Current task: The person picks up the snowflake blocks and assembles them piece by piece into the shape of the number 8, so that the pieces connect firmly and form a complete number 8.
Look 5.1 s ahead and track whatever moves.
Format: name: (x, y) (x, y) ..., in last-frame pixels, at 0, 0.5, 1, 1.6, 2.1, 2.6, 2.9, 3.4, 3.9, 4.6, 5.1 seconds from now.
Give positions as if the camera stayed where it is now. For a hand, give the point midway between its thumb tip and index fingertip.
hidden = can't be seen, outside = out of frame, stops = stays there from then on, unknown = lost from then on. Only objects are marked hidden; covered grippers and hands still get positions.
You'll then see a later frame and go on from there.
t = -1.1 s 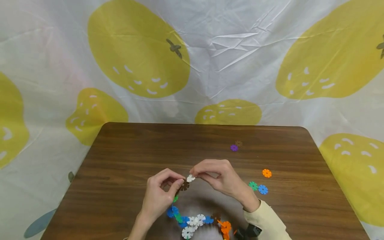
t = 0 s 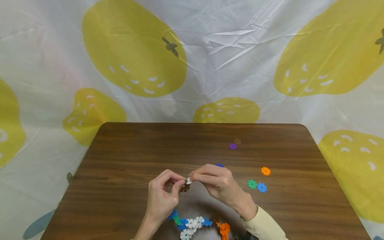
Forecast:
multicolored snowflake block chain: (193, 225) (195, 226) (197, 226) (199, 224) (202, 225) (197, 231) (198, 235) (195, 236) (200, 227) (199, 226) (200, 224)
white snowflake block: (188, 181) (192, 183) (194, 177) (191, 176) (196, 179) (197, 184) (197, 186) (202, 182) (202, 185) (200, 188) (200, 184)
left hand: (188, 177) (191, 177) (192, 176) (190, 175) (194, 176) (194, 179) (194, 181) (196, 184) (192, 177) (194, 179) (195, 176)
right hand: (195, 175) (198, 176) (205, 165) (220, 162) (201, 174) (199, 180) (199, 183) (201, 180) (205, 181) (205, 183) (204, 177)

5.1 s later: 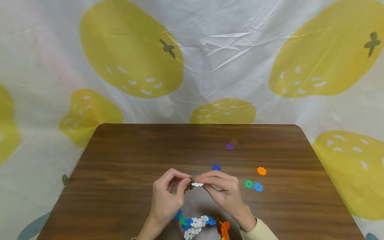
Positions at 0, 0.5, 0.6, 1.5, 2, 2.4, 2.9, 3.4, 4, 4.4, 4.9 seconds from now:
multicolored snowflake block chain: (197, 223) (193, 219) (194, 218) (197, 219) (196, 220) (202, 225) (208, 221) (200, 214) (199, 210) (201, 211) (202, 213)
white snowflake block: (197, 183) (190, 180) (191, 180) (191, 179) (190, 182) (194, 185) (186, 183) (178, 182) (176, 181) (177, 182) (180, 185)
dark blue snowflake block: (217, 168) (217, 168) (216, 168) (204, 174) (199, 177) (200, 180) (200, 181) (181, 176) (181, 174) (183, 174) (187, 177)
orange snowflake block: (262, 171) (262, 171) (262, 171) (262, 171) (262, 171) (262, 171) (262, 171) (262, 171) (262, 171) (248, 166) (212, 172)
left hand: (192, 176) (187, 172) (187, 173) (188, 173) (188, 175) (192, 178) (200, 176) (185, 172) (183, 171) (184, 169) (187, 171)
right hand: (201, 177) (220, 162) (219, 163) (208, 170) (204, 174) (204, 177) (205, 174) (243, 162) (261, 169) (250, 164) (217, 170)

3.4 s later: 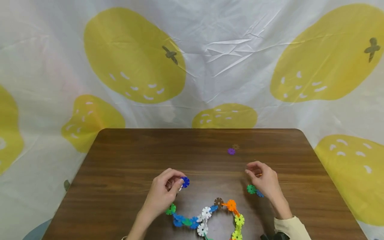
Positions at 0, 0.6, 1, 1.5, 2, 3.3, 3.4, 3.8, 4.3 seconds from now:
multicolored snowflake block chain: (203, 219) (202, 215) (204, 217) (205, 219) (206, 220) (209, 216) stops
white snowflake block: (181, 187) (178, 186) (180, 187) (183, 190) (183, 193) stops
orange snowflake block: (264, 176) (264, 175) (251, 171) (215, 177) (198, 184) stops
green snowflake block: (251, 189) (251, 189) (251, 189) (251, 189) (251, 189) (251, 189) (251, 187) (247, 185) (225, 178)
right hand: (245, 166) (264, 173) (252, 168) (220, 175) (204, 182) (248, 183) (250, 184) (250, 181) (228, 173)

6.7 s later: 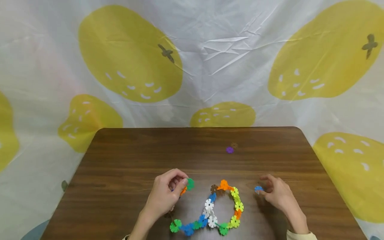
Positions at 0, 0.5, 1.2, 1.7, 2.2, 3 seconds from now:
multicolored snowflake block chain: (209, 213) (209, 206) (209, 206) (208, 206) (206, 210) (206, 203)
white snowflake block: hidden (174, 208) (175, 208) (175, 210) (174, 212) (172, 215)
dark blue snowflake block: hidden hidden hidden hidden (173, 195) (174, 207)
orange snowflake block: (184, 191) (183, 191) (184, 192) (183, 193) (183, 192) (178, 200)
green snowflake block: (190, 184) (189, 183) (190, 183) (189, 184) (188, 186) (182, 193)
light blue snowflake block: (259, 189) (259, 188) (207, 182) (195, 183) (194, 186) (188, 187)
right hand: (256, 181) (256, 184) (214, 179) (202, 182) (201, 185) (233, 146)

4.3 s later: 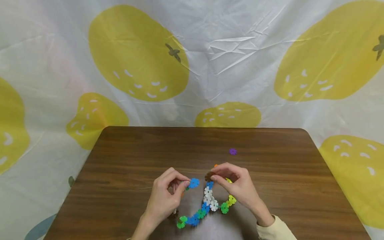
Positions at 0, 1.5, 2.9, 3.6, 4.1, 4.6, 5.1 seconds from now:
multicolored snowflake block chain: (208, 199) (215, 201) (211, 198) (207, 197) (207, 198) (208, 193) (208, 188)
white snowflake block: hidden (180, 215) (178, 220) (179, 221) (182, 225) (182, 222) (178, 217)
dark blue snowflake block: hidden (178, 209) (174, 214) (176, 216) (178, 219) (178, 217) (174, 212)
green snowflake block: (187, 189) (184, 187) hidden hidden (177, 195) hidden hidden
light blue snowflake block: (194, 183) (195, 188) (187, 191) (187, 191) (189, 192) (187, 190) (183, 189)
brown snowflake block: (209, 176) (201, 181) (192, 184) (191, 183) (194, 185) (192, 183) (188, 181)
purple snowflake block: (233, 151) (233, 151) (225, 161) (198, 183) (199, 186) (199, 183) (195, 181)
left hand: (192, 179) (200, 178) (192, 179) (192, 179) (195, 181) (193, 178) (189, 177)
right hand: (215, 171) (205, 175) (225, 159) (204, 181) (205, 182) (206, 184) (206, 178)

